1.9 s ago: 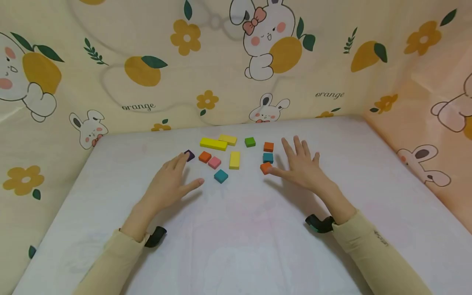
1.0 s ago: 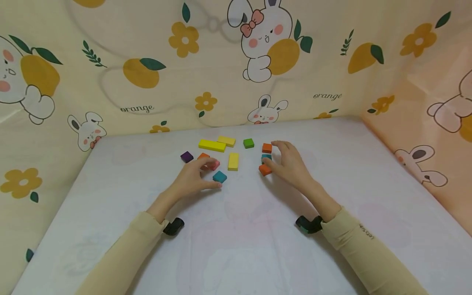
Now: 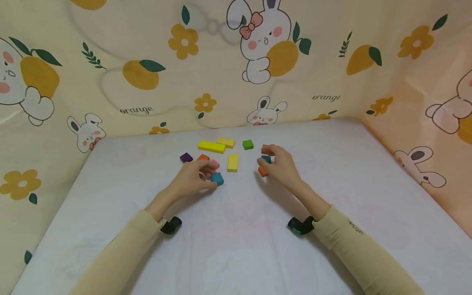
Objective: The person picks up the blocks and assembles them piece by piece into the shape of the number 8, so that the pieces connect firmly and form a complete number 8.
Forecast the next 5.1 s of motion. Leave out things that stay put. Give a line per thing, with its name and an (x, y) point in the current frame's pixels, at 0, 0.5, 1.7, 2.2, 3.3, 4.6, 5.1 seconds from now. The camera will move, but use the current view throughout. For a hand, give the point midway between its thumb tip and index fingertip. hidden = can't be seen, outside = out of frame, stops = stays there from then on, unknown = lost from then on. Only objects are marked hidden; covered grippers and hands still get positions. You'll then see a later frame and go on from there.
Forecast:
teal square block: (218, 179) (206, 185) stops
long bright yellow block: (212, 147) (212, 147) (212, 147) (212, 147) (210, 147) (229, 156) (231, 188)
left hand: (222, 176) (210, 183) stops
right hand: (264, 154) (261, 155) (234, 144) (228, 145) (225, 148) (246, 156) (249, 185)

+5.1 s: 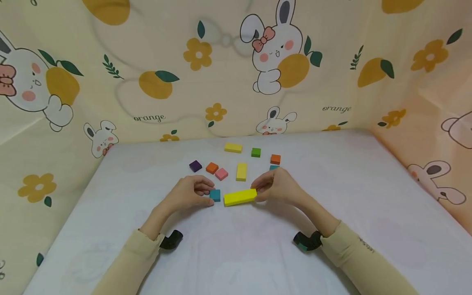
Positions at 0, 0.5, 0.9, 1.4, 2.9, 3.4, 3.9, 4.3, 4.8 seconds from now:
left hand: (218, 194) (219, 194) (220, 194) (220, 194) (197, 160) (197, 161) (199, 164) stops

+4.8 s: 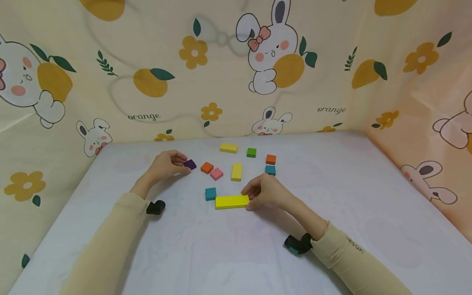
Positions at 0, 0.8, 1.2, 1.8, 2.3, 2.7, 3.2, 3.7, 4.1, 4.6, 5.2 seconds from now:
purple square block: (190, 165) (202, 187) (209, 204) (212, 214) stops
left hand: (193, 165) (203, 188) (211, 205) (215, 214) stops

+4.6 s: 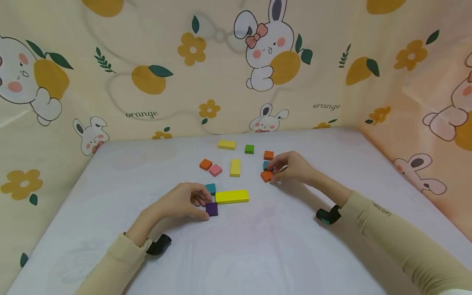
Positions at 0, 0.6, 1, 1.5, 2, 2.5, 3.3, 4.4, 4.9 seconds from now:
orange square block: (267, 176) (266, 176) (266, 176) (264, 177) (255, 182) (251, 184) stops
right hand: (274, 175) (274, 175) (273, 176) (271, 176) (261, 181) (257, 183) stops

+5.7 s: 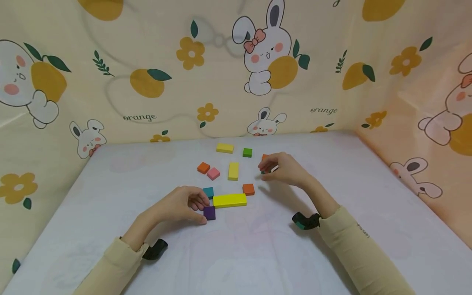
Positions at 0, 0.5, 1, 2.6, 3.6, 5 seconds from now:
teal square block: hidden (266, 169) (266, 169) (265, 171) (265, 171) (258, 197)
right hand: (265, 174) (276, 166) (275, 167) (270, 171) (270, 172) (264, 198)

